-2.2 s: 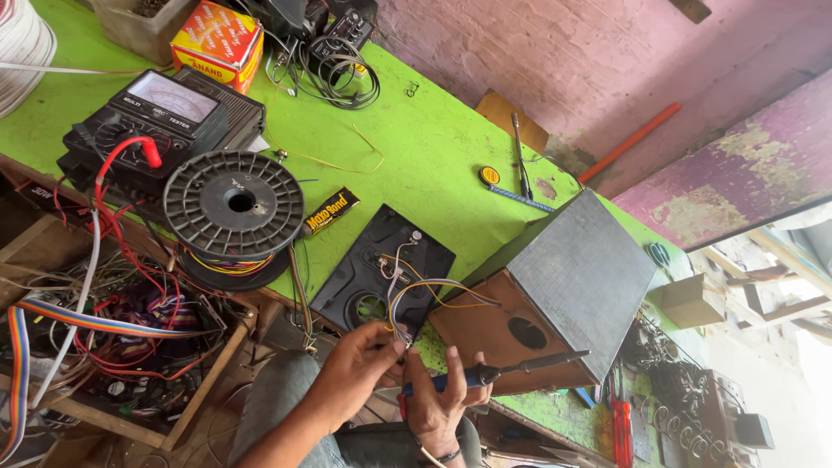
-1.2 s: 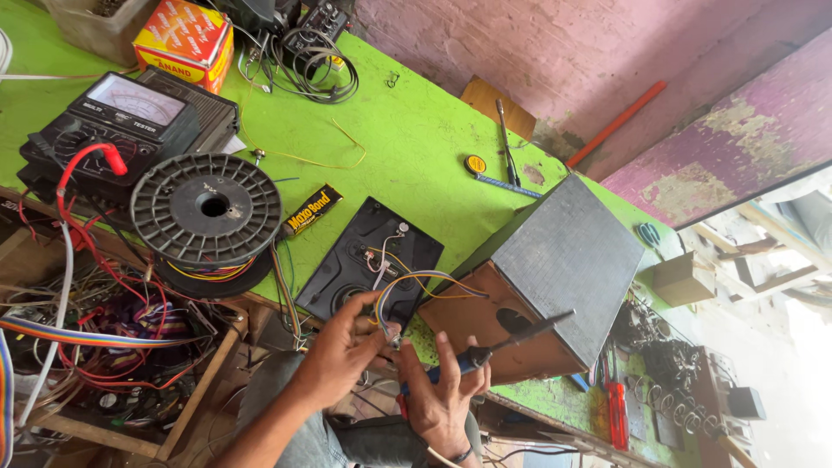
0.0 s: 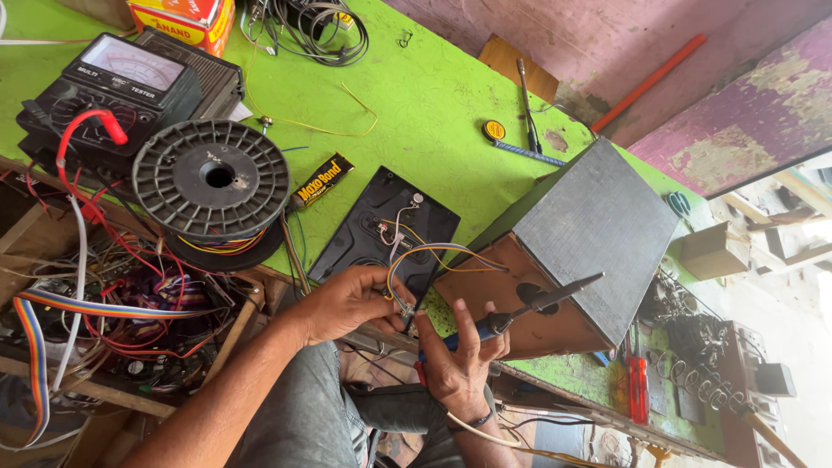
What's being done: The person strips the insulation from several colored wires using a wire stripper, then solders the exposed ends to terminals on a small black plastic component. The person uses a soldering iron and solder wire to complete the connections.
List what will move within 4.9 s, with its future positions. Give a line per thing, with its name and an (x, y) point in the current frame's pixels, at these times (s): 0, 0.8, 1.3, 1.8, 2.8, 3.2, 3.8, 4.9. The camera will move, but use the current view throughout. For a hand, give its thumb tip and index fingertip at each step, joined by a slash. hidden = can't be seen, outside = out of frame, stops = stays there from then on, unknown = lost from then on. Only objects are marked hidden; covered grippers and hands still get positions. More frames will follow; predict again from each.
blue-handled soldering iron: (499, 322) (502, 320) (499, 317) (500, 321) (496, 328) (582, 398) (501, 328) (503, 326)
left hand: (399, 304)/(408, 303) (394, 301)/(403, 301) (400, 300)/(410, 303) (396, 296)/(405, 303) (398, 303)/(408, 299) (400, 302)/(410, 301) (389, 301)/(394, 281) (399, 308)/(400, 304)
right hand: (430, 339)/(419, 320) (431, 334)/(420, 317) (427, 339)/(417, 317) (428, 343)/(420, 322) (419, 337)/(413, 319) (468, 379)/(475, 364) (417, 328)/(419, 316) (412, 326)/(420, 318)

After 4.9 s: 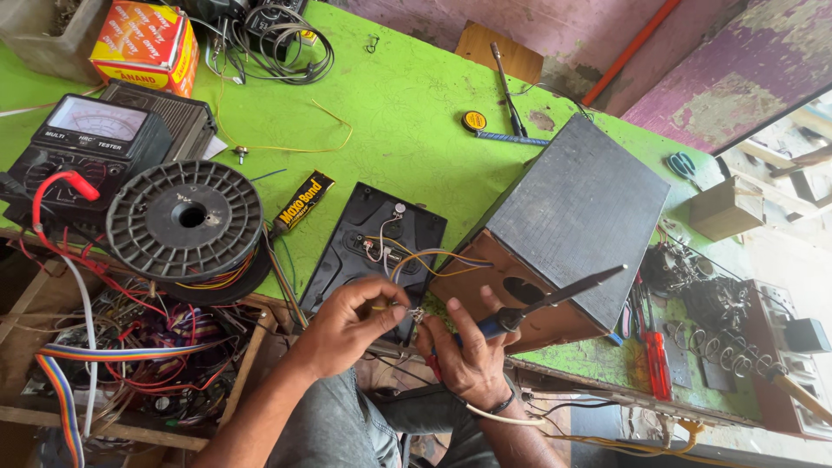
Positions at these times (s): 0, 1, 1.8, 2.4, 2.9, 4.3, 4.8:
blue-handled soldering iron: (512, 317) (510, 323) (518, 317) (501, 302) (497, 304) (504, 313) (510, 316)
left hand: (404, 314)/(405, 310) (404, 310)/(397, 290) (405, 313)/(407, 306) (400, 296)/(402, 290) (401, 286)/(402, 283) (394, 305)/(399, 304) (395, 304)/(400, 309)
right hand: (421, 329)/(427, 320) (418, 333)/(423, 327) (421, 329)/(424, 320) (416, 316)/(419, 304) (414, 319)/(417, 311) (414, 326)/(413, 318) (423, 330)/(419, 319)

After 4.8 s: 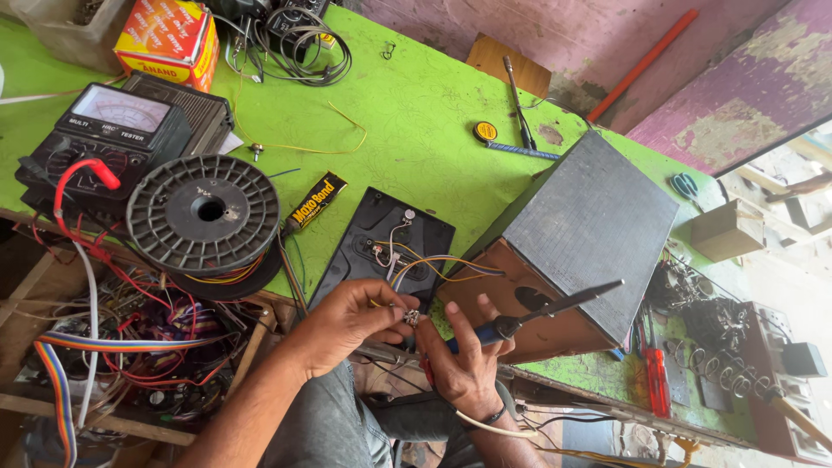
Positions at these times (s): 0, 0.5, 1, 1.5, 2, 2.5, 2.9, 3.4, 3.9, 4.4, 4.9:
blue-handled soldering iron: (511, 326) (526, 328) (547, 303) (538, 297) (556, 311) (560, 337) (537, 327) (514, 322) (514, 324) (514, 322) (523, 324)
small potentiometer with colored wires: (411, 316) (421, 318) (431, 307) (431, 305) (432, 309) (425, 313) (423, 318) (409, 315) stops
left hand: (398, 309)/(402, 314) (416, 300)/(420, 306) (426, 299)/(430, 304) (429, 298)/(433, 302) (422, 299)/(427, 305) (416, 307)/(418, 308) (413, 310)/(413, 311) (399, 311)/(403, 312) (401, 308)/(405, 299) (403, 317)/(406, 285) (408, 315)/(413, 291)
right hand: (423, 336)/(420, 324) (432, 340)/(428, 334) (440, 322)/(441, 304) (444, 328)/(438, 306) (448, 335)/(449, 318) (458, 352)/(459, 340) (440, 344)/(436, 329) (429, 340)/(425, 325) stops

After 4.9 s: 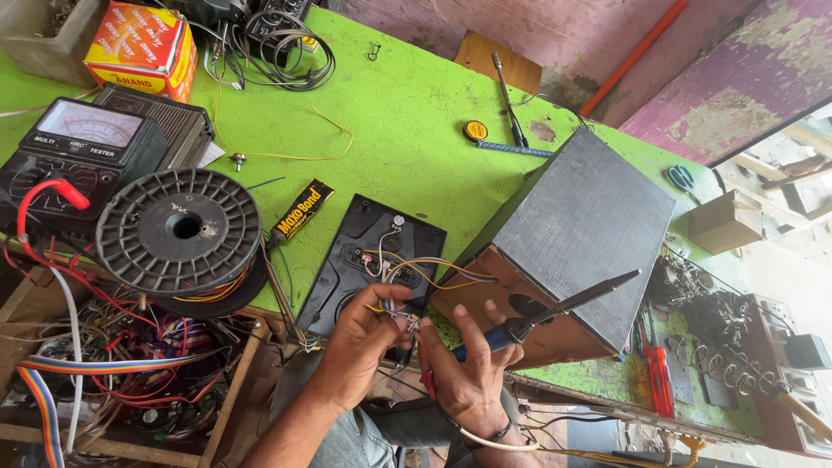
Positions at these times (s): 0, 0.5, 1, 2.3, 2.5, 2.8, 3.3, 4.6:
blue-handled soldering iron: (521, 328) (516, 324) (517, 325) outside outside (747, 418) hidden hidden
small potentiometer with colored wires: (411, 322) (411, 324) (411, 321) (304, 347) (301, 352) (356, 350) (333, 335) (360, 334)
left hand: (403, 323)/(407, 298) (401, 319)/(410, 301) (399, 326)/(399, 311) (306, 354)/(310, 338) (304, 355)/(311, 346) (344, 365)/(351, 355) (331, 348)/(327, 333) (344, 328)/(352, 326)
right hand: (426, 347)/(422, 329) (425, 348)/(421, 331) (419, 348)/(418, 333) outside outside (760, 418)/(758, 422) (404, 398)/(399, 377) (358, 353)/(368, 334)

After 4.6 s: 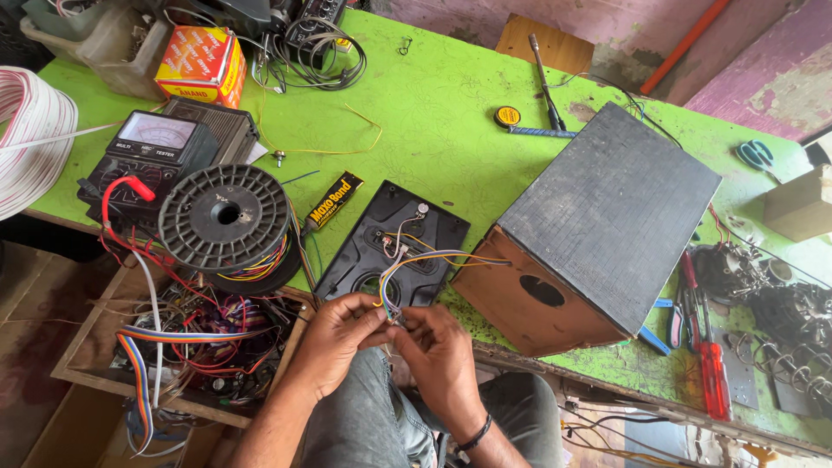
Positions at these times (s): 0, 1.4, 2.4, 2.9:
small potentiometer with colored wires: (394, 317) (391, 324) (386, 319) (373, 320)
left hand: (380, 311)/(387, 311) (374, 317)/(382, 316) (375, 300)/(379, 303) (367, 300)/(373, 298)
right hand: (391, 335)/(401, 317) (397, 338)/(395, 317) (402, 319)/(396, 311) (389, 309)/(386, 308)

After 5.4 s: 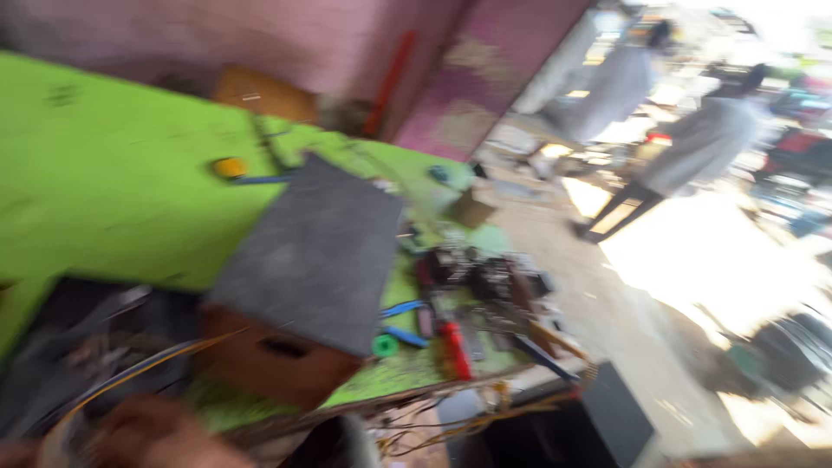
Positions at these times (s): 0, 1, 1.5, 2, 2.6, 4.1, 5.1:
small potentiometer with colored wires: hidden (150, 432) (173, 421) (187, 407) (177, 411) (176, 408) (169, 413)
left hand: (78, 425)/(85, 411) (140, 437)/(149, 416) (156, 432)/(160, 427) (173, 422)/(135, 401) (167, 415)/(173, 409) (163, 415)/(173, 405) (153, 427)/(153, 421)
right hand: (96, 433)/(101, 446) (154, 448)/(147, 414) (183, 403)/(179, 407) (198, 421)/(193, 399) (197, 407)/(185, 401) (182, 419)/(183, 406) (192, 410)/(183, 406)

